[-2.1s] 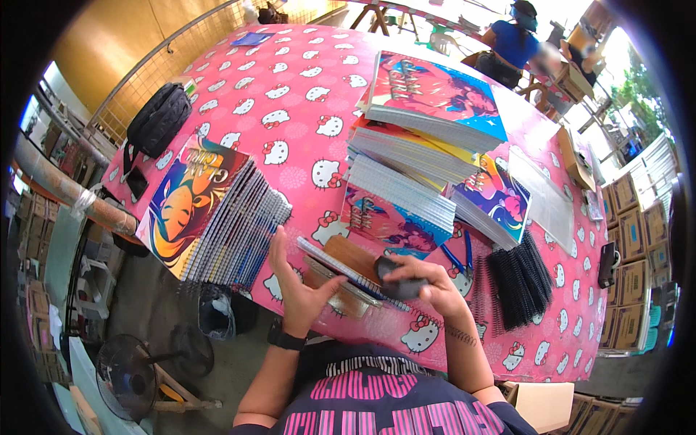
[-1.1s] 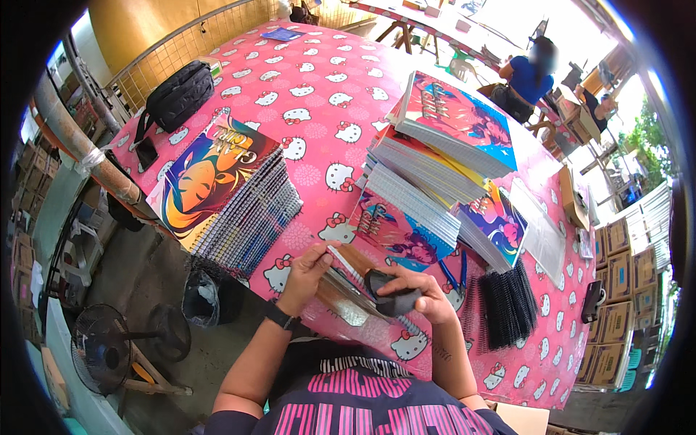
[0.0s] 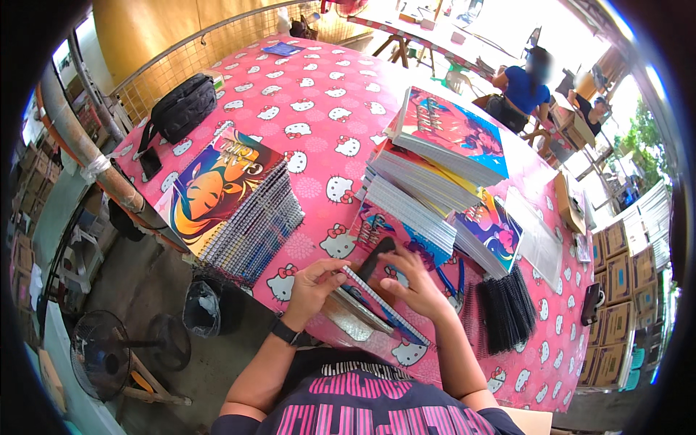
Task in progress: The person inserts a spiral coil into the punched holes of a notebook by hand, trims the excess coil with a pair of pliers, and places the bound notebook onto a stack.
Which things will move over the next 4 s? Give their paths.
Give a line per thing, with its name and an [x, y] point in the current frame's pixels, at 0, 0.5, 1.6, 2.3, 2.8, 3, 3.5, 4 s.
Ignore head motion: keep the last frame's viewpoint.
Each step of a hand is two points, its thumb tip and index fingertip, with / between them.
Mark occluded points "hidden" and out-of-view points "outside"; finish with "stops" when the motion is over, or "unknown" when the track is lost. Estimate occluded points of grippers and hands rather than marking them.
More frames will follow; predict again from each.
pink and blue Glam Girl notebook: [381, 307] [378, 304] [215, 184] stops
pink and blue Glam Girl notebook: hidden hidden [399, 201] [363, 244] [384, 304] [352, 296] [346, 297] [343, 294]
black rubber pad: [376, 257] [339, 256] stops
black spiral coil: [389, 307] [382, 297] [186, 167] hidden hidden hidden hidden hidden
black spiral coil: hidden hidden hidden hidden hidden hidden [466, 321] [436, 322]
left hand: [343, 278]/[347, 264] [376, 298]/[374, 289] [160, 201]/[160, 185] [333, 260]/[282, 193] [340, 291]/[337, 273] [315, 285]/[312, 269] [310, 263]/[306, 240] [397, 324]/[384, 302]
right hand: [378, 288]/[383, 258] [375, 301]/[382, 285] [412, 236]/[417, 218] [409, 266]/[413, 257] [400, 331]/[403, 323] [400, 328]/[402, 322] [468, 303]/[476, 301] [433, 315]/[429, 300]

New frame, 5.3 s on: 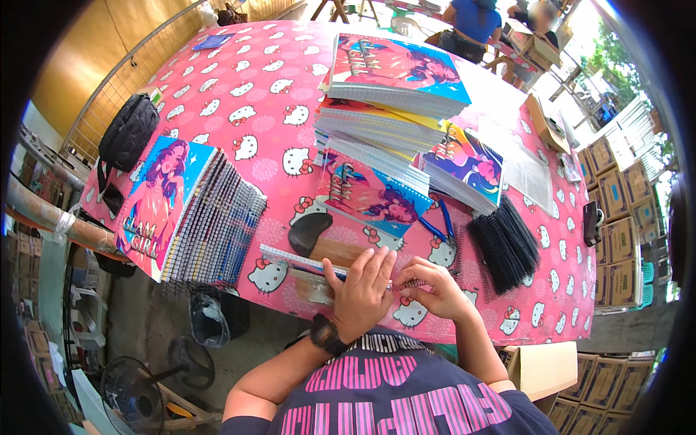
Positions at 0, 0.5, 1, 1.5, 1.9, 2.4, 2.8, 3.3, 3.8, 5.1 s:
black rubber pad: [309, 232] [309, 232] [319, 244] [426, 270] [422, 272] [419, 271] [403, 278] [390, 267] [384, 259] [359, 259]
black spiral coil: [419, 285] [421, 292] [407, 301] [415, 300] [414, 296] [408, 294] [411, 292] [402, 299] stops
left hand: [389, 284]/[390, 252] [387, 297]/[386, 285] [383, 297]/[382, 288] [387, 300]/[382, 287] [387, 291]/[384, 281] [367, 291]/[357, 277] [355, 291]/[346, 272] [356, 294]/[354, 280] [358, 291]/[347, 258] [318, 261]/[273, 232]
right hand: [401, 297]/[397, 284] [394, 260]/[384, 253] [333, 240]/[330, 223] [423, 284]/[447, 265] [417, 298]/[418, 263] [451, 282]/[406, 275] [429, 291]/[393, 282] [393, 282]/[387, 266] [393, 278]/[380, 257] [381, 269]/[360, 259]

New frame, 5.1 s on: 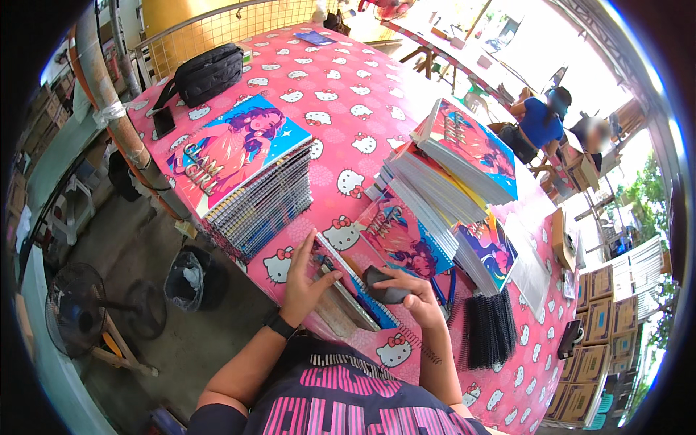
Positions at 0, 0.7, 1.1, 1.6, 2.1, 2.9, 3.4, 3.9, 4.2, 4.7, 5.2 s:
pink and blue Glam Girl notebook: [352, 283] [355, 286] [353, 286] [360, 288] [344, 267] [362, 292] [366, 299] [368, 296] [371, 300] [370, 303] [371, 289]
black rubber pad: [385, 285] [378, 268] [379, 259] [374, 260] [348, 297] [359, 261] [363, 266] [371, 265] stops
black spiral coil: [405, 331] [382, 306] [369, 295] [373, 294] [372, 293] [368, 292] [371, 297] [372, 276] [370, 278] [371, 286] hidden
left hand: [340, 274]/[311, 232] [340, 275]/[316, 234] [336, 268]/[318, 230] [336, 264]/[326, 232] [341, 251]/[338, 229] [331, 261]/[332, 238] [332, 262]/[336, 246] [360, 279]/[364, 262] [365, 281]/[362, 266] [370, 286]/[359, 275] [368, 275]/[328, 227]
right hand: [400, 300]/[380, 287] [394, 280]/[373, 268] [398, 277]/[371, 259] [387, 268]/[371, 257] [350, 331]/[345, 295] [371, 268]/[363, 261] [360, 275]/[366, 258] [370, 284]/[375, 265] [372, 284]/[381, 258] [367, 289]/[377, 263] [398, 274]/[407, 248]

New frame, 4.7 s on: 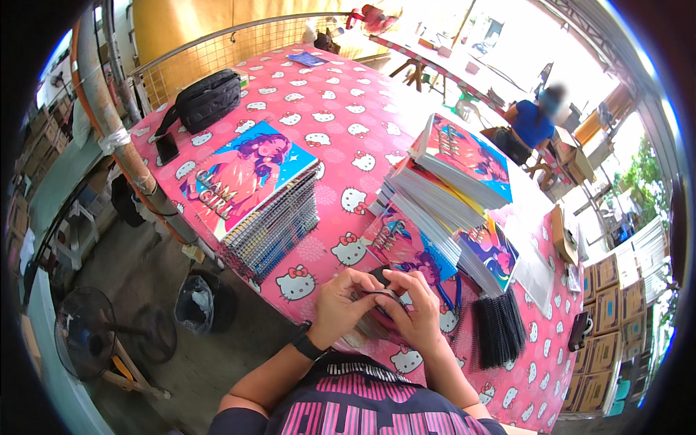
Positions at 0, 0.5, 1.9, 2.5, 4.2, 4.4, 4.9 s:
pink and blue Glam Girl notebook: [383, 311] [384, 297] [249, 175] stops
pink and blue Glam Girl notebook: hidden hidden [422, 214] [393, 260] [365, 306] [378, 308] [357, 300]
black spiral coil: hidden hidden hidden hidden [466, 336] [470, 332] [426, 350]
left hand: [382, 295]/[370, 286] [379, 285]/[339, 242] [129, 224]/[125, 207] [365, 257]/[356, 223] [346, 279]/[331, 245] [388, 327]/[382, 277] [404, 341]/[405, 319]
right hand: [379, 298]/[387, 273] [408, 280]/[414, 256] [416, 235]/[421, 227] [433, 283]/[441, 265] [470, 335]/[476, 328] [477, 337]/[485, 321] [420, 346]/[418, 332]

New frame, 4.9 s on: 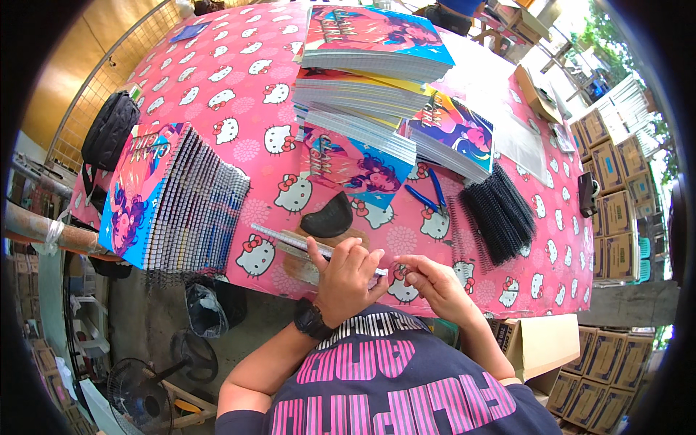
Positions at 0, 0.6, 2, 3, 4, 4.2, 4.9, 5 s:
black rubber pad: [328, 217] [328, 217] [401, 252] [389, 278] [358, 255] [352, 254] [322, 227] [315, 246]
black spiral coil: [415, 278] [406, 281] [409, 285] [370, 267] [349, 267] [343, 266] [338, 261] [343, 269]
left hand: [388, 274]/[378, 250] [371, 275]/[373, 263] [375, 275]/[375, 261] [335, 269]/[324, 252] [298, 249]/[256, 217] [271, 241]/[266, 222] stops
right hand: [406, 276]/[399, 261] [399, 288]/[390, 275] [398, 279]/[389, 243] [396, 284]/[376, 262] [364, 261]/[344, 244] [358, 264]/[337, 246] [326, 246]/[313, 228] [325, 253]/[308, 235]

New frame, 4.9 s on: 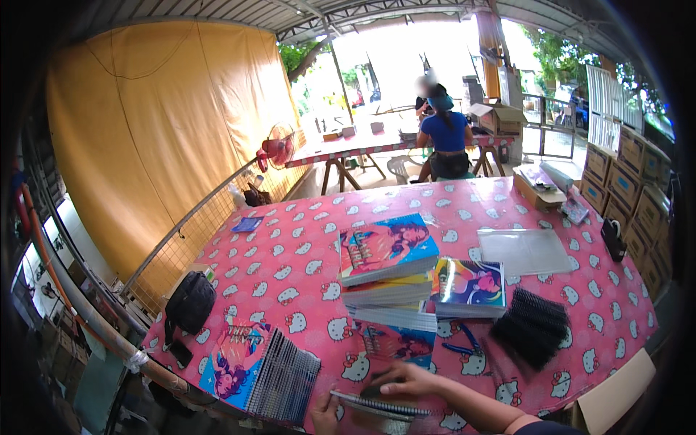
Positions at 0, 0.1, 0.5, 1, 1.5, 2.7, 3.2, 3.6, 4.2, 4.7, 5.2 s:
pink and blue Glam Girl notebook: [376, 407] [377, 409] [378, 412] [395, 407] [387, 397] [387, 400] [392, 402] [393, 401] [384, 401] [233, 354] [244, 359]
black rubber pad: [376, 387] [372, 400] [366, 395] [394, 367] [394, 367] [394, 367] [394, 367] [394, 367] [394, 367] [394, 367] hidden
black spiral coil: [391, 408] [395, 412] [388, 411] [401, 404] [389, 384] [380, 388] [379, 386] [382, 385] [374, 386] hidden hidden
left hand: [337, 399]/[336, 392] [336, 399]/[334, 390] [337, 399]/[334, 389] [361, 396]/[359, 386] [385, 389]/[383, 378] [378, 388]/[368, 392] [372, 388]/[366, 388] [379, 389]/[374, 392] [381, 391]/[368, 371] [194, 374]/[184, 369] [199, 373]/[203, 366]
right hand: [380, 399]/[371, 389] [379, 403]/[367, 394] [369, 402]/[358, 391] [383, 405]/[374, 386] [378, 412]/[375, 380] [382, 389]/[388, 381] [386, 386]/[392, 381] [383, 389]/[388, 379] [382, 385]/[379, 378] [290, 315]/[283, 301] [270, 323]/[271, 321]

